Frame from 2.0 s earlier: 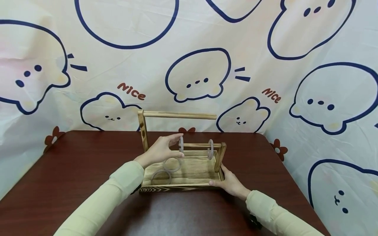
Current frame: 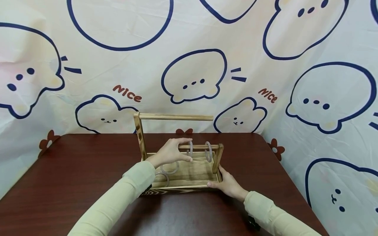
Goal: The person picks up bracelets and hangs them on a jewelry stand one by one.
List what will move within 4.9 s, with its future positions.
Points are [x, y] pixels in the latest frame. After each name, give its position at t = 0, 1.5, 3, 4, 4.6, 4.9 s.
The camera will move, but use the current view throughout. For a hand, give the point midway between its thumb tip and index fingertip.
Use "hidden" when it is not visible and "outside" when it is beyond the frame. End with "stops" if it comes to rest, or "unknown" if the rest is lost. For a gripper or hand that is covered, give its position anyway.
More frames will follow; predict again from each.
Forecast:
left hand: [190, 149] [177, 144] [149, 179] [141, 174] [141, 175] unknown

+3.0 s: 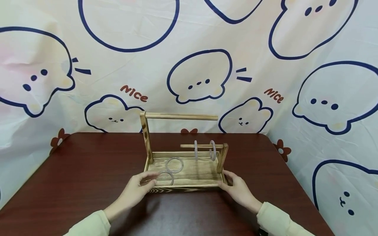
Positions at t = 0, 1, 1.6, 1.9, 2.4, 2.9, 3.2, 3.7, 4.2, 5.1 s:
translucent pale bangle: [174, 165] [174, 165] [174, 165] [174, 165] [174, 165] [174, 167] [177, 168] [177, 169] [176, 169] [169, 171]
left hand: [155, 177] [146, 172] [146, 173] unknown
right hand: [215, 175] [200, 181] [185, 175] [176, 171] [170, 168] [168, 167] [171, 167] [171, 168] [170, 169] [162, 171]

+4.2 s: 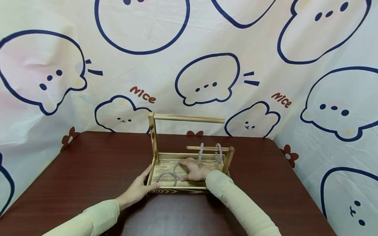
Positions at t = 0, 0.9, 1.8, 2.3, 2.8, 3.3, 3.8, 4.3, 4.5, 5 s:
translucent pale bangle: [181, 170] [175, 171] [167, 170] [169, 170] [173, 167] [183, 162] [197, 150] [213, 139] [218, 137] [227, 132]
right hand: [175, 170] [168, 171] [160, 170] [162, 169] [167, 167] [176, 161] [190, 150] [206, 139] [211, 137] [221, 131]

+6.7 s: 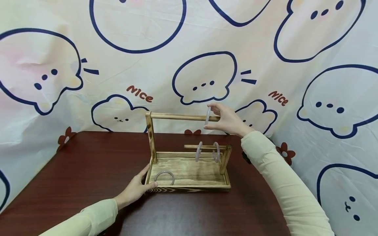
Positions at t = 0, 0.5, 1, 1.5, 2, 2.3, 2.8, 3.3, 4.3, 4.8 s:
translucent pale bangle: [208, 117] [200, 116] [190, 114] [182, 117] [176, 118] [174, 120] stops
right hand: [201, 116] [194, 115] [183, 114] [176, 116] [170, 118] [168, 121] [167, 123] [167, 120] [167, 113] [176, 110]

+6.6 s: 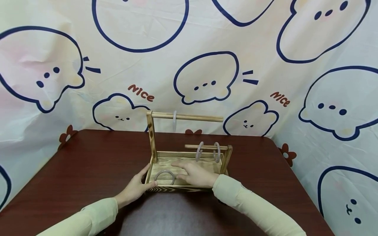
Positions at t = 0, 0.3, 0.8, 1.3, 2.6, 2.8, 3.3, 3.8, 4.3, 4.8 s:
translucent grayish bangle: [165, 178] [165, 178] [165, 178] [164, 176] [164, 176] [164, 176] [163, 175] [162, 169] [162, 166] [161, 166]
right hand: [169, 169] [164, 172] [161, 177] [161, 176] [159, 175] [158, 175] [158, 175] [156, 169] [154, 166] [154, 166]

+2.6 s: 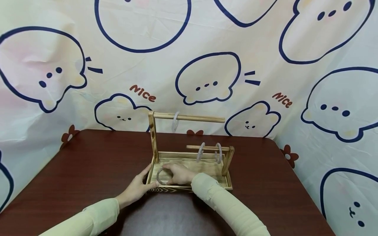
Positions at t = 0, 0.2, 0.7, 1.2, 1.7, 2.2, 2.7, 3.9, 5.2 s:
translucent grayish bangle: [165, 176] [165, 176] [164, 175] [163, 170] [163, 167] [162, 167] [163, 166] [192, 153] [223, 136]
right hand: [160, 175] [160, 176] [159, 175] [157, 169] [156, 166] [155, 166] [156, 166] [185, 153] [217, 136]

